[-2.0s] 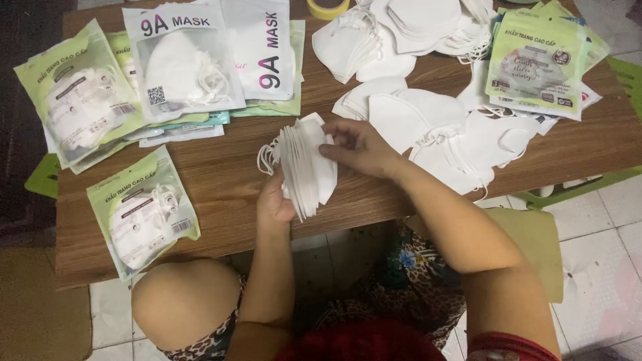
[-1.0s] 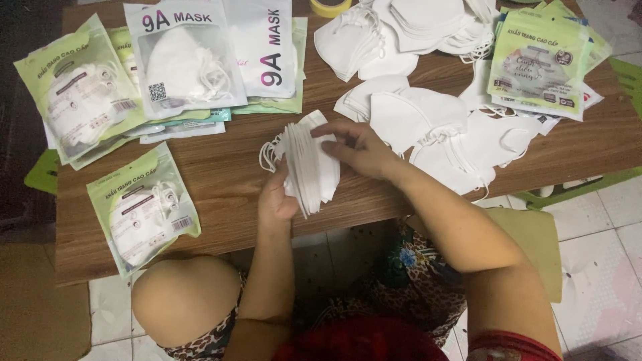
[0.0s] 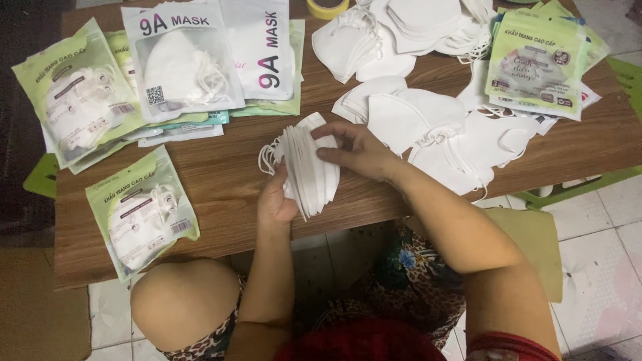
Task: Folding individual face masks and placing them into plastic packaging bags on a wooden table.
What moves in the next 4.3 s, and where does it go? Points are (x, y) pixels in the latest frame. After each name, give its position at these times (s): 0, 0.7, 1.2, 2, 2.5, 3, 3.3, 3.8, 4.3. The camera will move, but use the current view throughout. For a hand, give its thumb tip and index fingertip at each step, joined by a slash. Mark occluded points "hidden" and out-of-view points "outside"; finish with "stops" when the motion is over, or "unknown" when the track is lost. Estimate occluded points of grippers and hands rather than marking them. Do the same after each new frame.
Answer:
right hand: (322, 155)/(315, 138) (316, 154)/(309, 132) (317, 153)/(309, 141) (319, 149)/(311, 132) (323, 151)/(313, 130) (319, 155)/(311, 126) (316, 156)/(311, 127) (313, 160)/(309, 123) (327, 151)/(312, 141)

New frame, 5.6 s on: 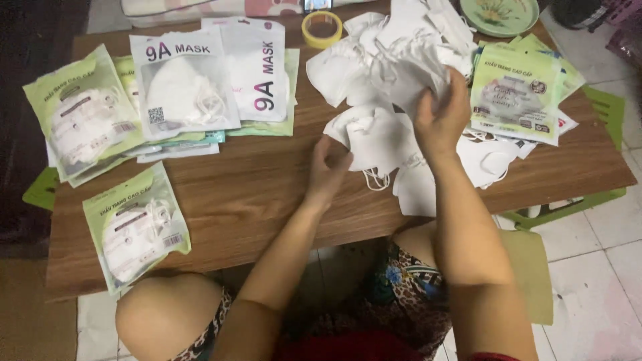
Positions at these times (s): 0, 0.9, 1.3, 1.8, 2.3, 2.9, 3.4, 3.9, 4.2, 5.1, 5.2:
stack of white folded masks: (413, 75) (299, 176) (305, 180) (297, 184) (305, 187) (303, 196) (307, 191) (250, 165) (211, 173) (191, 174) (195, 173)
green plastic mask bag: (515, 92) (515, 92) (515, 92) (515, 92) (515, 92) (515, 92) (515, 92) (515, 92) (525, 90) (531, 85) (536, 84)
left hand: (352, 155)/(327, 135) (302, 201)/(292, 177) (305, 182)/(295, 168) (301, 184)/(293, 174) (309, 184)/(299, 179) (297, 194)/(291, 182) (304, 198)/(298, 181) (266, 186)/(253, 168) (237, 184)/(230, 170) (223, 185)/(218, 178) (226, 185)/(219, 177)
right hand: (431, 91)/(445, 69) (294, 184)/(301, 149) (304, 168)/(309, 150) (299, 180)/(305, 168) (312, 188)/(313, 168) (314, 190)/(317, 187) (315, 188)/(313, 187) (470, 101)/(479, 86) (484, 118)/(494, 105) (483, 122)/(492, 112) (489, 116)/(496, 113)

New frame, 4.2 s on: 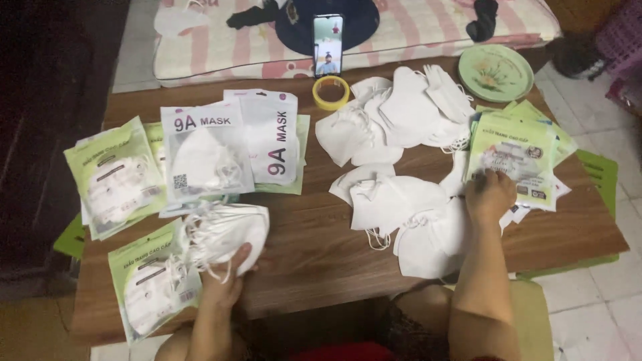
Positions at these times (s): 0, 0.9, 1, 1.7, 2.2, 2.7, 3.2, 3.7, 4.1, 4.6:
stack of white folded masks: (227, 236) (209, 237) (213, 235) (211, 243) (187, 248) (292, 275) (321, 262) (362, 231) (357, 233) (354, 233)
green plastic mask bag: (513, 158) (518, 153) (521, 153) (507, 157) (314, 257) (284, 241) (284, 241) (289, 253) (278, 260) (278, 253)
left hand: (250, 247)/(243, 230) (237, 247)/(232, 237) (240, 247)/(233, 236) (236, 252)/(229, 232) (216, 254)/(214, 244) (276, 272)/(281, 256) (296, 251)/(304, 233) (327, 261)/(309, 229) (295, 258)/(295, 251) (323, 265)/(304, 233)
right hand: (475, 181)/(485, 169) (476, 183)/(484, 174) (480, 179)/(487, 176) (496, 170)/(505, 157) (274, 234)/(273, 224) (320, 225)/(291, 249) (312, 257)/(322, 239) (358, 230)/(368, 205) (355, 228)/(362, 209) (356, 231)/(359, 209)

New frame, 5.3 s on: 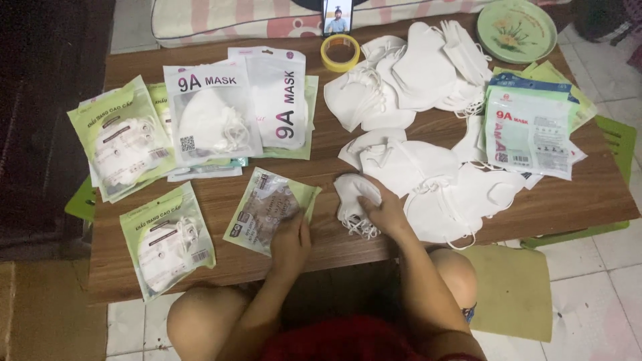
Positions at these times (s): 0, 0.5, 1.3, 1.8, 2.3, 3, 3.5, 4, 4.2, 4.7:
stack of white folded masks: (358, 201) (355, 200) (323, 230) (319, 235) (285, 243) (303, 254) (297, 261) (189, 179) (135, 138) hidden
green plastic mask bag: (272, 213) (275, 220) (277, 231) (271, 225) (281, 233) (307, 251) (303, 257) (185, 204) (138, 132) (177, 121)
left hand: (305, 221)/(304, 212) (315, 222)/(313, 215) (298, 226)/(303, 221) (284, 225)/(283, 217) (318, 244)/(320, 233) (278, 248)/(268, 228) (293, 260)/(290, 237) (169, 242)/(183, 225) (152, 164)/(148, 141) (208, 183)/(191, 120)
right hand: (361, 198)/(363, 177) (359, 201)/(363, 183) (325, 226)/(328, 215) (324, 231)/(327, 220) (306, 242)/(304, 231) (336, 243)/(331, 229) (315, 240)/(308, 225) (337, 222)/(329, 208) (348, 221)/(341, 207) (371, 192)/(373, 182)

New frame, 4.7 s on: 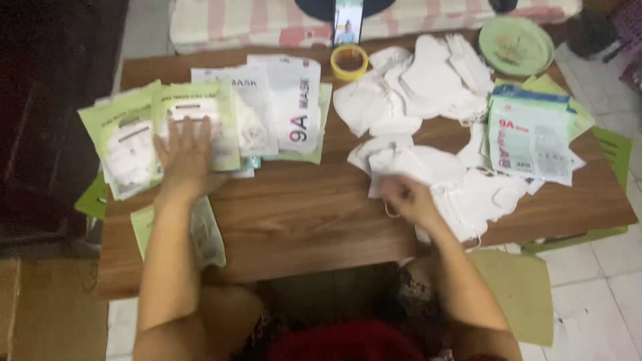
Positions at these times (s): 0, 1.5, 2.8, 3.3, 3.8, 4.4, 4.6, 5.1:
white folded face mask: hidden (348, 201) (309, 204) (318, 210) (320, 218) (328, 219) (326, 220) (322, 224)
left hand: (224, 186)/(211, 125) (318, 216)/(324, 208) (285, 201)/(287, 200) (295, 202)/(299, 202) (300, 205)/(306, 205) (314, 205)/(319, 203) (309, 204)/(316, 202) (308, 206)/(315, 210)
right hand: (382, 197)/(383, 187) (354, 195)/(351, 176) (394, 185)/(396, 168) unknown

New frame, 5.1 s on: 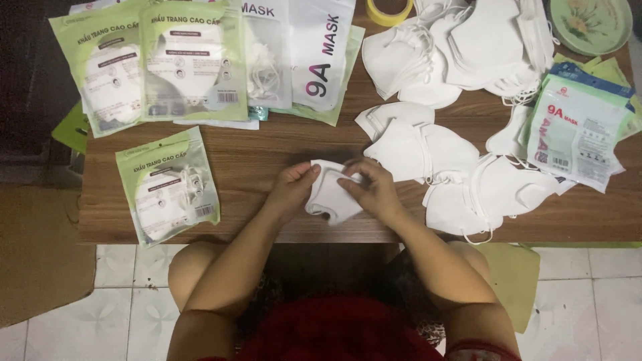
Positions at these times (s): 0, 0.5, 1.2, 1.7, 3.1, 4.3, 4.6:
white folded face mask: (333, 191) (339, 197) (336, 189) (328, 179) (333, 183) (326, 176) (324, 178)
white face mask with ear loops: (398, 149) (398, 149) (398, 149) (393, 152) (342, 197) (327, 179) (326, 182)
white face mask with ear loops: hidden hidden hidden hidden (402, 149) (377, 178) (347, 200)
left hand: (320, 168)/(326, 173) (319, 173)/(324, 173) (321, 175)/(325, 169) (310, 171)/(315, 165) (324, 178)/(329, 172) (307, 163)/(310, 158) (317, 169)/(321, 164)
right hand: (339, 180)/(345, 173) (345, 182)/(349, 177) (356, 173)/(358, 164) (400, 153)/(414, 133) (340, 182)/(340, 183) (377, 162)/(380, 156) (348, 182)/(348, 178)

